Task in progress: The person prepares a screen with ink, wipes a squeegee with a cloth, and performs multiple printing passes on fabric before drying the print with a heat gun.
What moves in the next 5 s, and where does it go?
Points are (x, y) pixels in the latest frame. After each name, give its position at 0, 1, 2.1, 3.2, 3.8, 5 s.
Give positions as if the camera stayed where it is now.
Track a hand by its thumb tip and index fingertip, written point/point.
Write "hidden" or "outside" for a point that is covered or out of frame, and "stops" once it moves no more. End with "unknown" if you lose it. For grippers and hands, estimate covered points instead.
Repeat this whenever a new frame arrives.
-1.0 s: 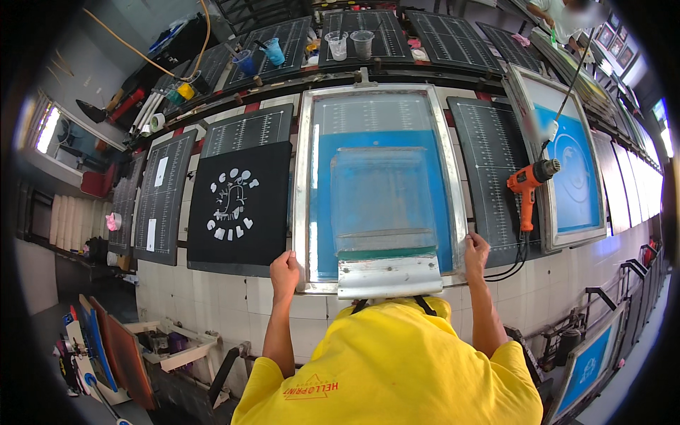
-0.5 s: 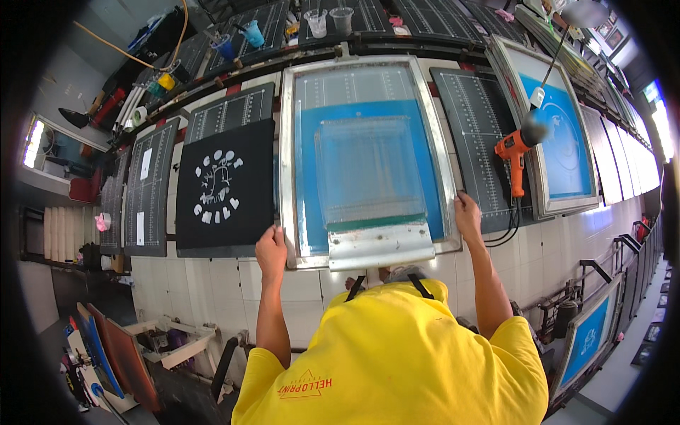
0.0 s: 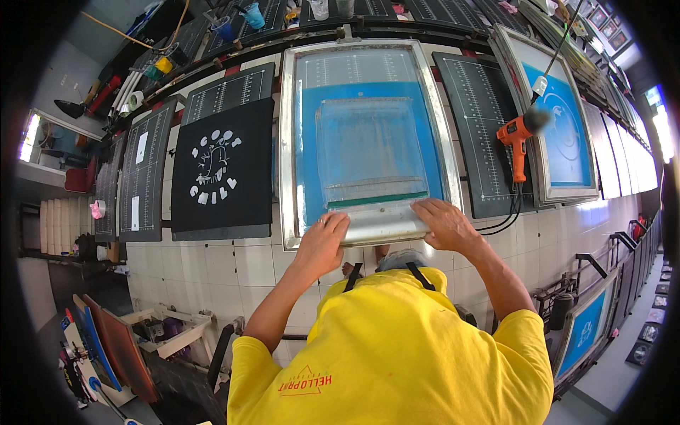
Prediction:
aluminium squeegee with green blade: (380, 219) (369, 124) (372, 177) (379, 229) (367, 133) (378, 221)
left hand: (338, 245)/(345, 222) (325, 132)/(330, 124) (328, 184)/(334, 174) (336, 235)/(339, 225) (323, 138)/(329, 131) (338, 233)/(343, 219)
right hand: (428, 231)/(416, 206) (410, 127)/(406, 121) (417, 180)/(412, 169) (424, 227)/(419, 217) (410, 135)/(406, 127) (419, 230)/(417, 213)

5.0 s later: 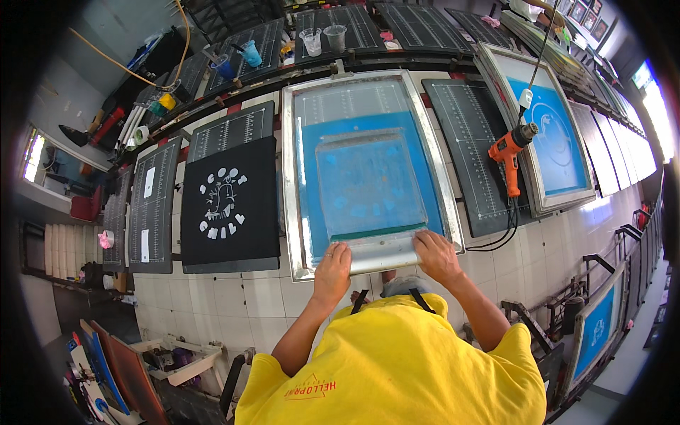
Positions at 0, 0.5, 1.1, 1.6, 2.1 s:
left hand: (343, 263)/(347, 250) (331, 264)/(322, 245) (287, 246)/(288, 247) (287, 241)/(286, 250) (288, 240)/(291, 242)
right hand: (420, 255)/(417, 239) (443, 231)/(449, 215) (457, 212)/(456, 211) (458, 209)/(455, 209) (464, 209)/(461, 215)

